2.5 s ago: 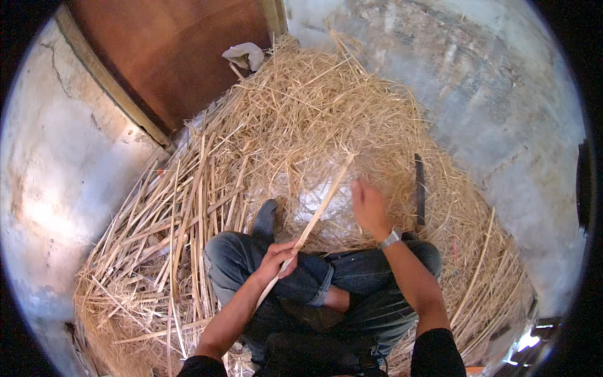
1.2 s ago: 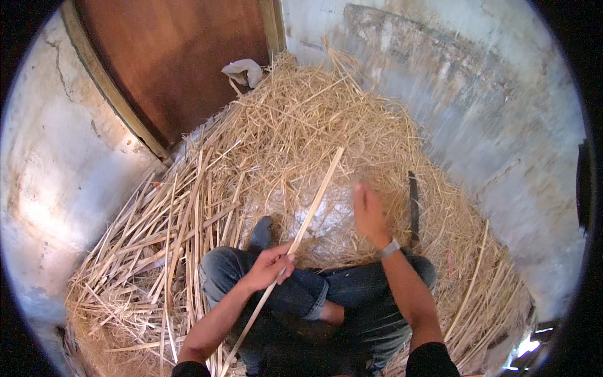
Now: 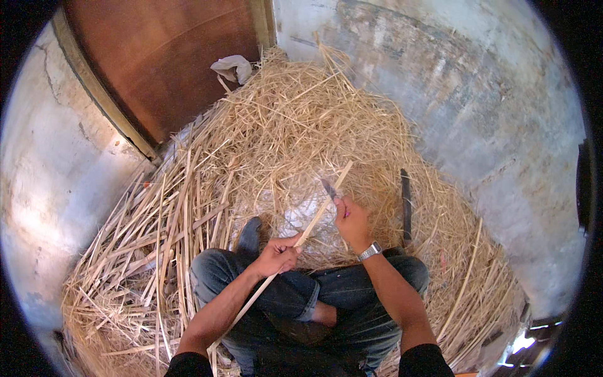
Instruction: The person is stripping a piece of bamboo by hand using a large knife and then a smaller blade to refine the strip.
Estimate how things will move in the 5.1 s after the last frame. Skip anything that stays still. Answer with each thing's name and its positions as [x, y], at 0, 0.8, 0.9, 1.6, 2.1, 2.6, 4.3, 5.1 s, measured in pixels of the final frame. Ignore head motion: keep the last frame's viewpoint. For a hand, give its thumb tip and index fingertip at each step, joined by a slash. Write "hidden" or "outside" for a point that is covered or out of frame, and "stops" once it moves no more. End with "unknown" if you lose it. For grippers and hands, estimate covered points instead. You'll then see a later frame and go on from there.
long bamboo strip: [293, 249] [288, 247] [287, 249] [293, 251] [285, 251] [290, 253] [293, 254] [284, 258]
small knife with pink handle: [334, 197] [309, 223] [311, 223] [343, 187] [306, 221] [316, 220] [332, 203] [321, 217]
left hand: [299, 250]/[307, 233] [297, 242]/[304, 226] [296, 240]/[303, 224] [300, 255]/[305, 233] [297, 245]/[299, 223] [305, 250]/[308, 228] [298, 257]/[309, 246] [301, 249]/[305, 232]
right hand: [339, 200]/[342, 206] [314, 226]/[320, 233] [314, 225]/[321, 231] [348, 194]/[353, 200] [310, 225]/[316, 228] [308, 228]/[320, 231] [336, 205]/[340, 214] [315, 222]/[314, 230]

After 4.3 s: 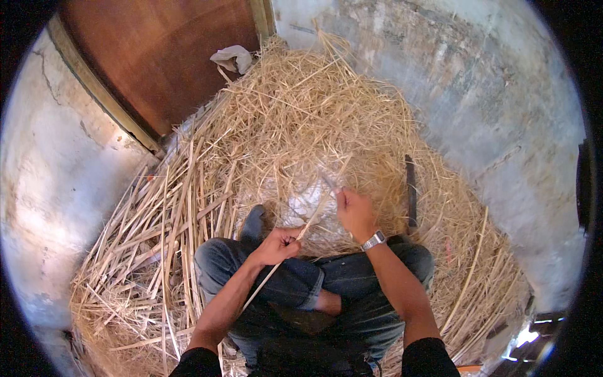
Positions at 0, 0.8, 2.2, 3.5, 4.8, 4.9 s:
long bamboo strip: [296, 241] [287, 246] [289, 233] [309, 244] [313, 246] [317, 244]
small knife with pink handle: [334, 189] [324, 203] [338, 196] [333, 196] [336, 192] [343, 190]
left hand: [301, 244]/[312, 233] [304, 236]/[308, 219] [297, 222]/[300, 224] [486, 348]/[490, 342] [306, 240]/[309, 243] [302, 236]/[304, 239]
right hand: [338, 191]/[343, 201] [317, 209]/[317, 217] [323, 211]/[330, 205] [319, 204]/[333, 213] [326, 198]/[335, 205] [332, 195]/[340, 201]

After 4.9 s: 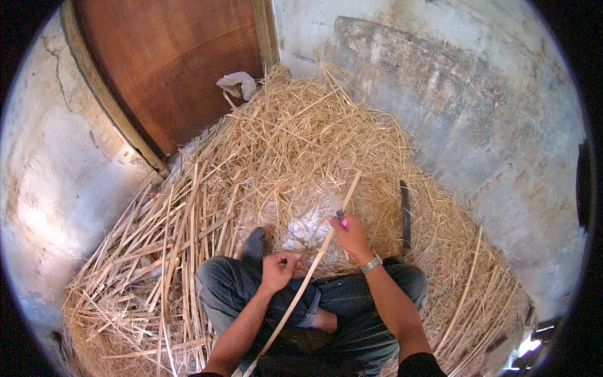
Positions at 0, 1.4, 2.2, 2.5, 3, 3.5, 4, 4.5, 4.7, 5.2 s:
long bamboo strip: [314, 265] [307, 269] [302, 270] [303, 269] [304, 268] [305, 265] [304, 265] [328, 259] [314, 263] [307, 262]
small knife with pink handle: [339, 215] [323, 226] [315, 232] [319, 229] [323, 224] [323, 222] [326, 219] [366, 196] [343, 215] [326, 221]
left hand: [300, 258]/[302, 260] [315, 273]/[316, 268] [307, 258]/[315, 260] [309, 265]/[313, 257] [309, 263]/[306, 258] [305, 257]/[300, 260] [301, 256]/[298, 259] [275, 244]/[279, 251] [314, 267]/[314, 257] [309, 259]/[307, 253]
right hand: [329, 220]/[337, 225] [316, 233]/[327, 237] [309, 243]/[313, 239] [313, 240]/[317, 236] [317, 235]/[325, 234] [318, 233]/[325, 232] [321, 228]/[328, 227] [358, 203]/[361, 205] [339, 221]/[344, 223] [320, 229]/[325, 229]

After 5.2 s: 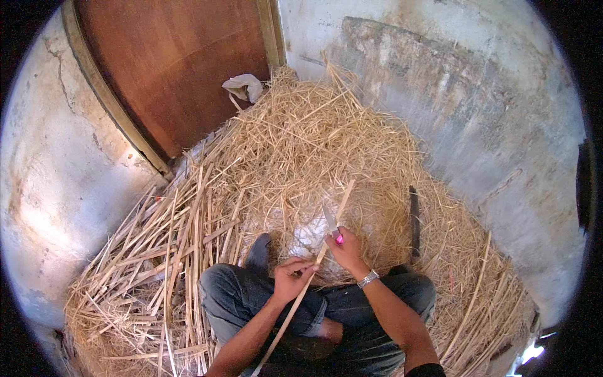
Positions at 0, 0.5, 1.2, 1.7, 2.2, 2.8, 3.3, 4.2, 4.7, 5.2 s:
long bamboo strip: [314, 270] [313, 270] [312, 274] [300, 279] [303, 275] [302, 275] [291, 269] [297, 278] [294, 275] [301, 276]
small knife with pink handle: [334, 229] [333, 227] [340, 226] [315, 250] [333, 234] [345, 211] [310, 246] [313, 243] [312, 242] [327, 233]
left hand: [315, 268]/[314, 262] [313, 267]/[310, 268] [305, 272]/[305, 257] [303, 273]/[308, 262] [317, 270]/[317, 251] [314, 273]/[318, 255] [301, 265]/[302, 248] [310, 267]/[311, 252] [309, 260]/[308, 244] [311, 260]/[312, 245]
right hand: [328, 237]/[333, 237] [327, 236]/[333, 239] [328, 239]/[337, 239] [307, 266]/[318, 261] [322, 243]/[330, 249] [350, 217]/[352, 225] [314, 249]/[318, 256] [316, 245]/[321, 253] [317, 243]/[322, 253] [317, 245]/[323, 246]

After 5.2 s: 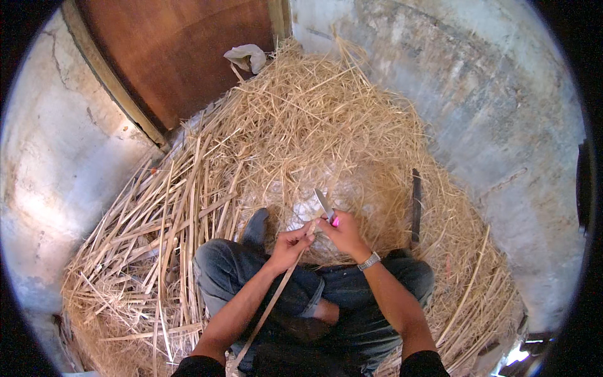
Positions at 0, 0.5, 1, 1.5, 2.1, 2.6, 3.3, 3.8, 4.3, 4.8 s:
long bamboo strip: [300, 254] [299, 258] [291, 258] [297, 257] [294, 257] [301, 258] [284, 263] [294, 257] [294, 252] [283, 282]
small knife with pink handle: [329, 211] [324, 218] [318, 238] [344, 189] [317, 221] [330, 216] [314, 239] [340, 199] [315, 221] [329, 206]
left hand: [311, 238]/[312, 222] [313, 242]/[316, 228] [302, 230]/[307, 221] [309, 240]/[318, 227] [307, 239]/[314, 227] [317, 243]/[317, 226] [300, 232]/[301, 220] [309, 233]/[315, 221] [309, 238]/[312, 223] [292, 282]/[299, 265]
right hand: [318, 223]/[323, 224] [322, 227]/[328, 225] [320, 248]/[323, 240] [349, 193]/[354, 199] [322, 223]/[324, 230] [322, 223]/[329, 230] [312, 241]/[322, 240] [343, 209]/[347, 213] [318, 227]/[327, 227] [331, 208]/[341, 212]

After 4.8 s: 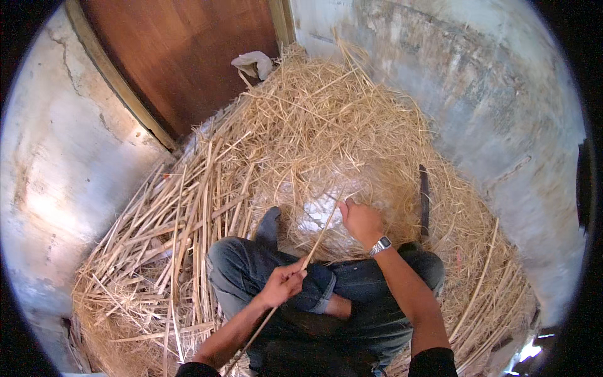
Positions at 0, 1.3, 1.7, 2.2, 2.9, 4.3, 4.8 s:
long bamboo strip: [297, 276] [323, 266] [309, 256] [321, 268] [316, 272] [303, 267] [310, 267]
small knife with pink handle: [340, 202] [374, 203] [326, 229] [400, 187] [374, 200] [309, 244] [354, 211]
left hand: [306, 275]/[312, 259] [345, 253]/[351, 230] [321, 245]/[326, 228] [331, 269]/[341, 247] [326, 271]/[332, 249] [313, 259]/[321, 241] [318, 258]/[327, 241]
right hand: [342, 203]/[352, 207] [370, 206]/[365, 207] [330, 234]/[337, 235] [395, 189]/[394, 197] [374, 199]/[375, 211] [326, 253]/[312, 240] [351, 218]/[353, 201]

